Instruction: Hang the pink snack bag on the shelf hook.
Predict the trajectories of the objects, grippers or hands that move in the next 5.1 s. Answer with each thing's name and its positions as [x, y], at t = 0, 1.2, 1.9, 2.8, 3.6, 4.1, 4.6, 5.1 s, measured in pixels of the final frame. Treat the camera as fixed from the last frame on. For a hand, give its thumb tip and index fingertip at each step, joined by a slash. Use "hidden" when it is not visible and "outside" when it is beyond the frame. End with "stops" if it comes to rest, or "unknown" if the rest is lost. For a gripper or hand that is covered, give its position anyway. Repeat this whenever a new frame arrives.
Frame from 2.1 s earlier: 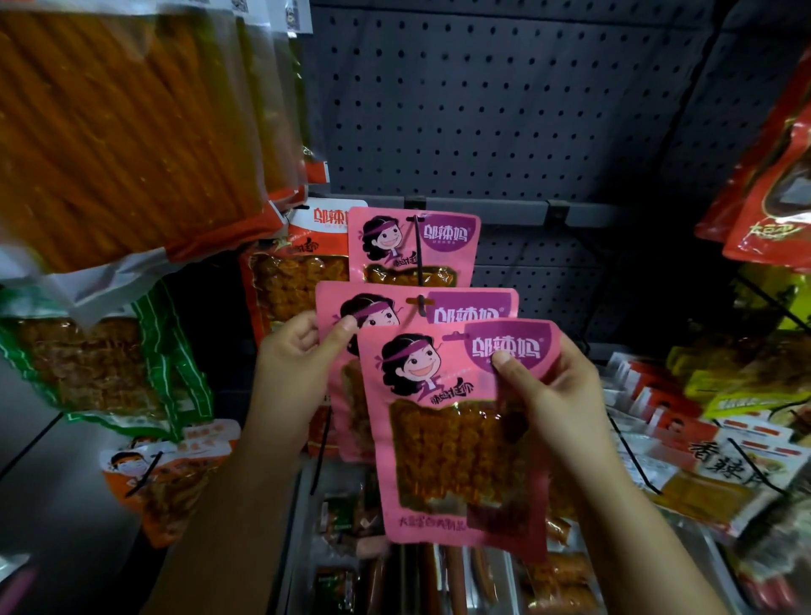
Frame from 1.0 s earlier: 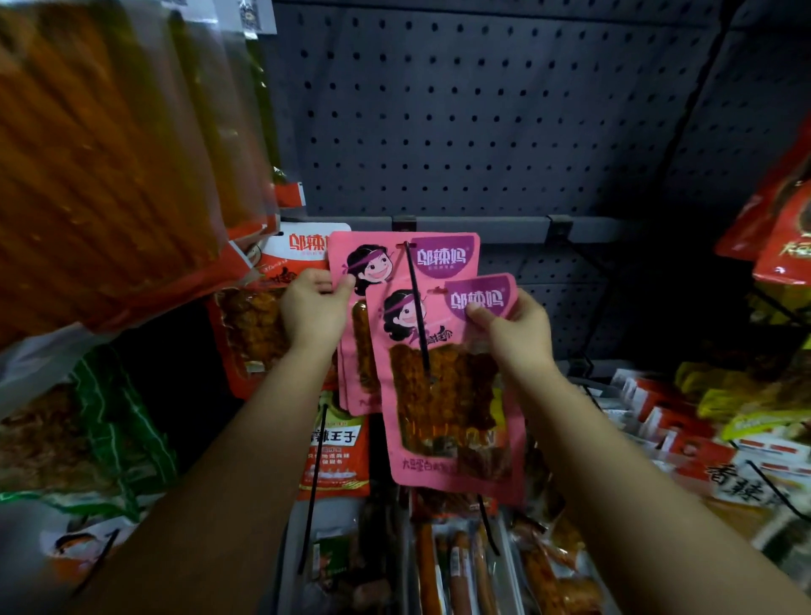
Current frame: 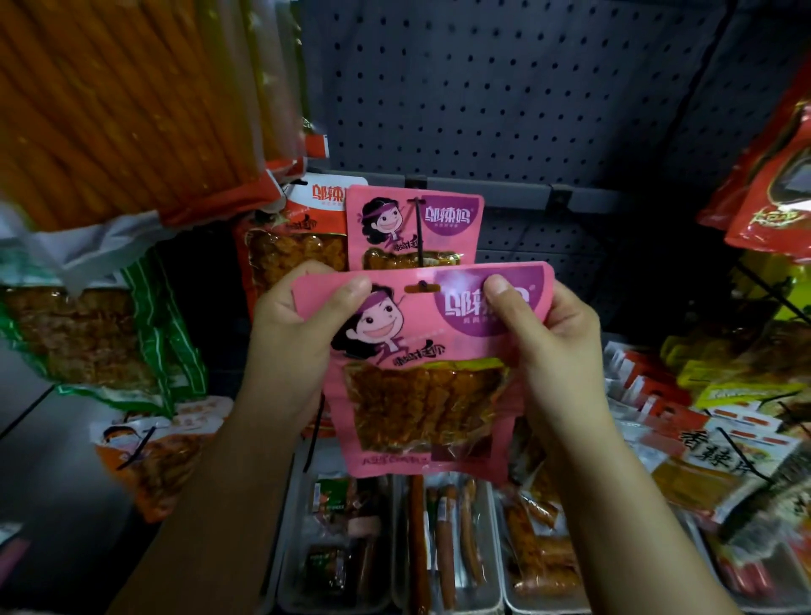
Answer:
pink snack bag: [424, 374] [411, 295] [412, 273] hidden hidden hidden hidden [418, 232]
pink snack bag: hidden hidden hidden hidden outside outside outside [643, 472]
pink snack bag: hidden hidden hidden outside outside outside outside [702, 540]
left hand: [364, 286]/[355, 296] [368, 259]/[369, 263] [371, 239]/[351, 243] outside outside outside outside [664, 465]/[623, 428]
right hand: [489, 281]/[478, 284] [470, 254]/[469, 273] [462, 241]/[471, 260] outside outside outside outside [767, 494]/[725, 482]

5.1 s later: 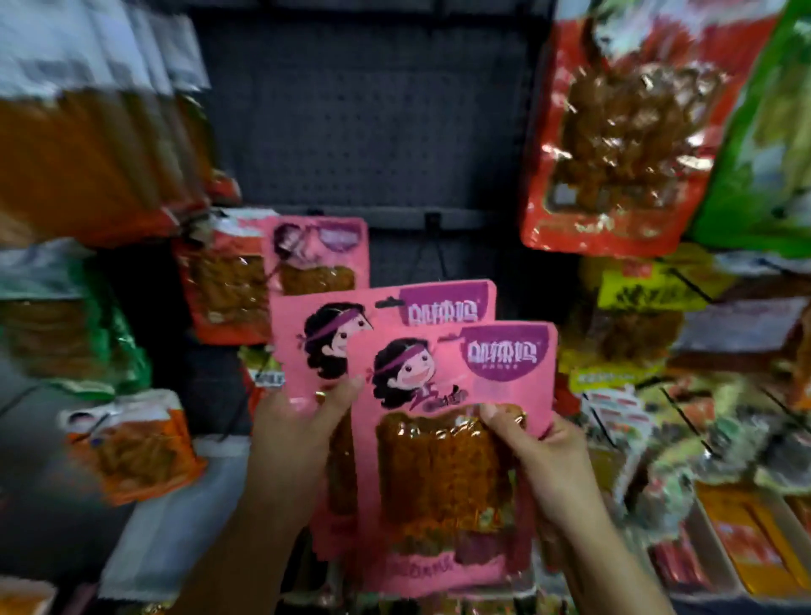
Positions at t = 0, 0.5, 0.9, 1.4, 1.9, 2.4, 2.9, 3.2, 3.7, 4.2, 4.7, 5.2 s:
pink snack bag: [332, 380] [157, 305] [136, 304] [182, 323] [202, 305] [254, 284] [281, 265] [275, 257] [209, 240] stops
pink snack bag: [450, 457] [326, 398] [319, 402] [315, 403] [328, 399] [348, 366] [354, 343] [350, 355] [284, 390] [267, 365] [284, 354] [317, 316]
left hand: [358, 380]/[357, 365] [240, 347]/[249, 329] [213, 309]/[239, 310] [237, 298]/[244, 296] [247, 301]/[244, 291] [275, 273]/[268, 274] [290, 256]/[279, 264] [281, 267]/[256, 263] [252, 314]/[259, 301] [220, 297]/[218, 279] [231, 310]/[239, 297] [271, 293]/[271, 294]
right hand: [482, 416]/[479, 418] [352, 315]/[353, 308] [345, 332]/[347, 334] [341, 336]/[347, 328] [352, 332]/[353, 329] [362, 294]/[365, 299] [368, 272]/[371, 282] [368, 288]/[371, 293] [314, 306]/[315, 313] [291, 286]/[294, 290] [307, 287]/[306, 297] [357, 302]/[355, 314]

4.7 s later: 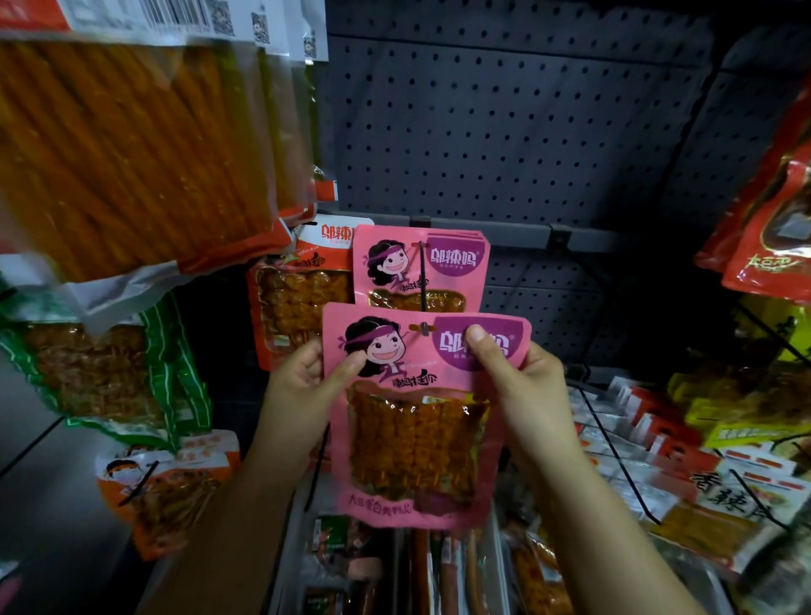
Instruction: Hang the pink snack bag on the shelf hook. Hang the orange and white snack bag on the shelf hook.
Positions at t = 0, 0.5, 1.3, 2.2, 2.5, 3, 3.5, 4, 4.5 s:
pink snack bag: [421, 416] [418, 347] [416, 325] hidden hidden hidden hidden hidden hidden
left hand: [359, 357]/[362, 336] [368, 319]/[368, 322] [369, 313]/[349, 309] outside outside outside outside outside outside
right hand: [469, 333]/[457, 343] [474, 336]/[468, 350] [470, 328]/[474, 341] outside outside outside outside outside outside

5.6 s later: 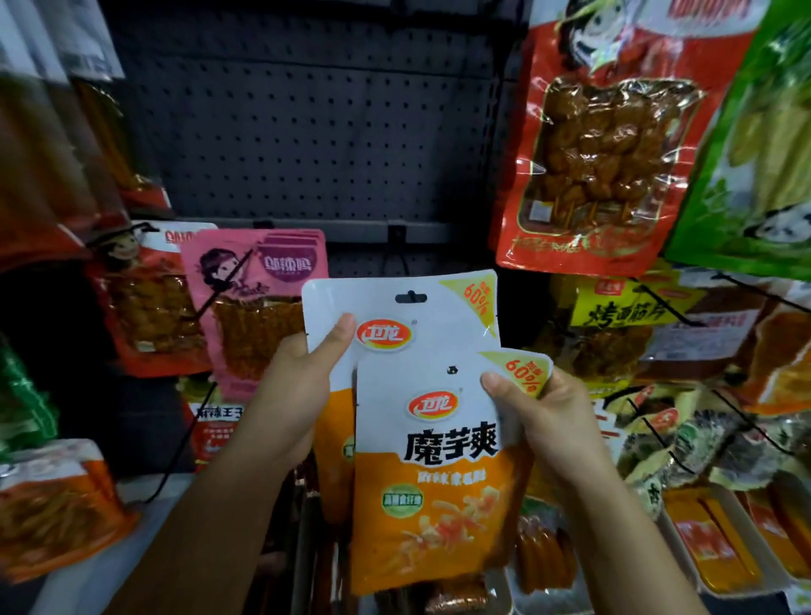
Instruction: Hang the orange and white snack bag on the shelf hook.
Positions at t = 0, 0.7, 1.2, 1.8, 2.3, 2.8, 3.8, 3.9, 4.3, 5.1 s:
orange and white snack bag: [380, 340] [431, 331] [428, 325] [363, 307] [368, 281] [392, 276] stops
orange and white snack bag: [440, 467] [442, 447] [439, 437] [415, 361] [415, 335] [415, 367] [413, 397] [411, 390] [407, 379] [395, 307]
left hand: [356, 318]/[383, 323] [399, 302]/[402, 302] [394, 311]/[388, 303] [355, 282]/[340, 299] [354, 265]/[342, 272] [383, 311]/[375, 298] [373, 328]/[376, 318] [370, 325]/[374, 313] [369, 331]/[368, 328] [356, 283]/[348, 297]
right hand: [487, 382]/[480, 371] [491, 377]/[494, 365] [481, 370]/[483, 367] [452, 306]/[454, 316] [449, 283]/[458, 290] [448, 326]/[443, 326] [461, 316]/[457, 322] [461, 312]/[457, 315] [457, 316]/[451, 320] [439, 273]/[441, 280]

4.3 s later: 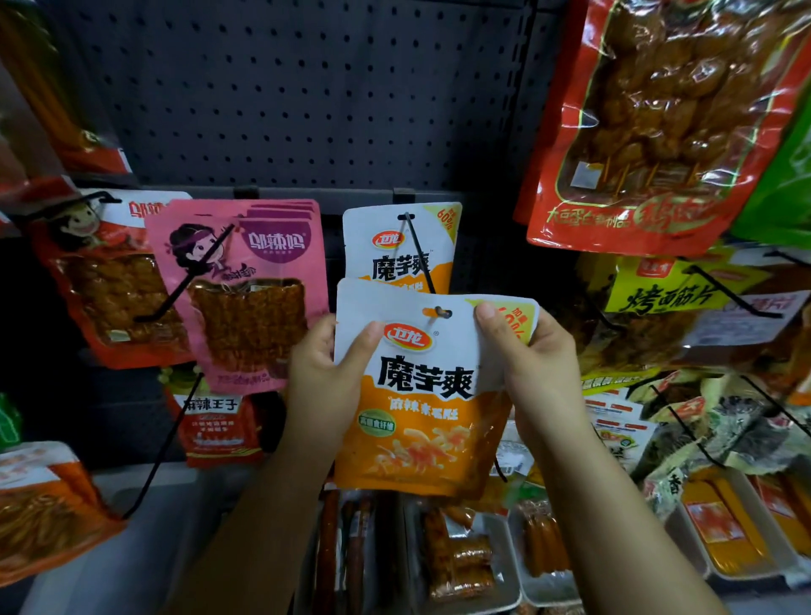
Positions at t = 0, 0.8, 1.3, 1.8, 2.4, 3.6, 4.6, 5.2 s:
orange and white snack bag: [424, 387] [400, 285] [398, 278] [406, 273] stops
orange and white snack bag: hidden hidden hidden hidden hidden outside [608, 438] [431, 315]
orange and white snack bag: hidden hidden hidden hidden outside outside [614, 565] [487, 457]
left hand: [374, 322]/[373, 319] [356, 262]/[347, 277] [357, 261]/[350, 275] [334, 388]/[333, 382] outside outside [525, 439]/[518, 409] [404, 333]/[410, 310]
right hand: [483, 306]/[474, 310] [452, 250]/[453, 257] [446, 267]/[452, 288] [462, 369]/[461, 367] outside outside [658, 479]/[649, 463] [537, 369]/[523, 352]

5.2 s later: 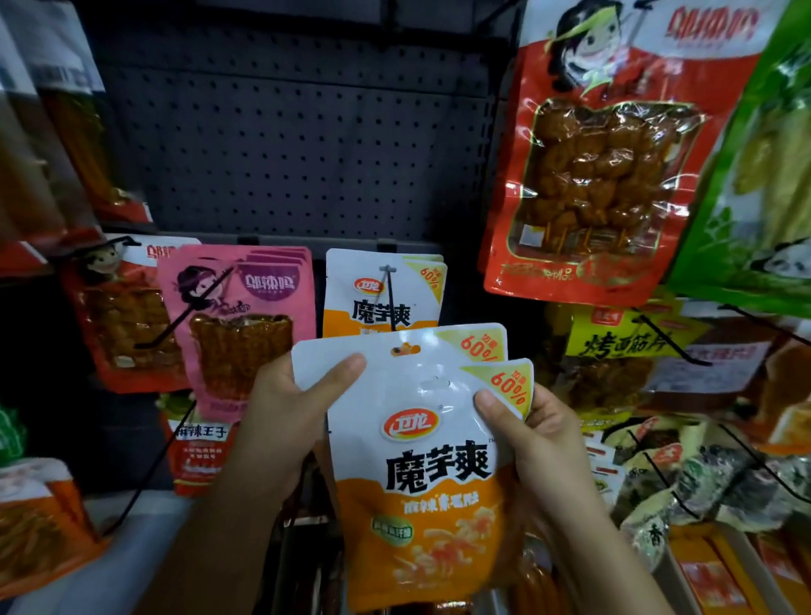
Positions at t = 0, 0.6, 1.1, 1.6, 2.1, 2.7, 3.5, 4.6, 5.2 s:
orange and white snack bag: [367, 349] [354, 353] [332, 336] [336, 314] [358, 288] [361, 309] [361, 309] hidden hidden
orange and white snack bag: [428, 479] [412, 466] [404, 394] [401, 357] [403, 366] [381, 440] [379, 414] [381, 326] [385, 331]
left hand: [356, 364]/[365, 345] [351, 347]/[355, 347] [333, 303]/[329, 315] [337, 270]/[322, 290] [342, 286]/[334, 269] [336, 386]/[340, 369] [340, 385]/[337, 370] [344, 304]/[337, 313] [330, 397]/[328, 407]
right hand: [478, 401]/[471, 386] [457, 392]/[454, 390] [443, 337]/[445, 342] [434, 301]/[441, 312] [433, 328]/[436, 332] [441, 378]/[435, 370] [442, 351]/[437, 355] [427, 299]/[433, 309] [425, 390]/[428, 396]

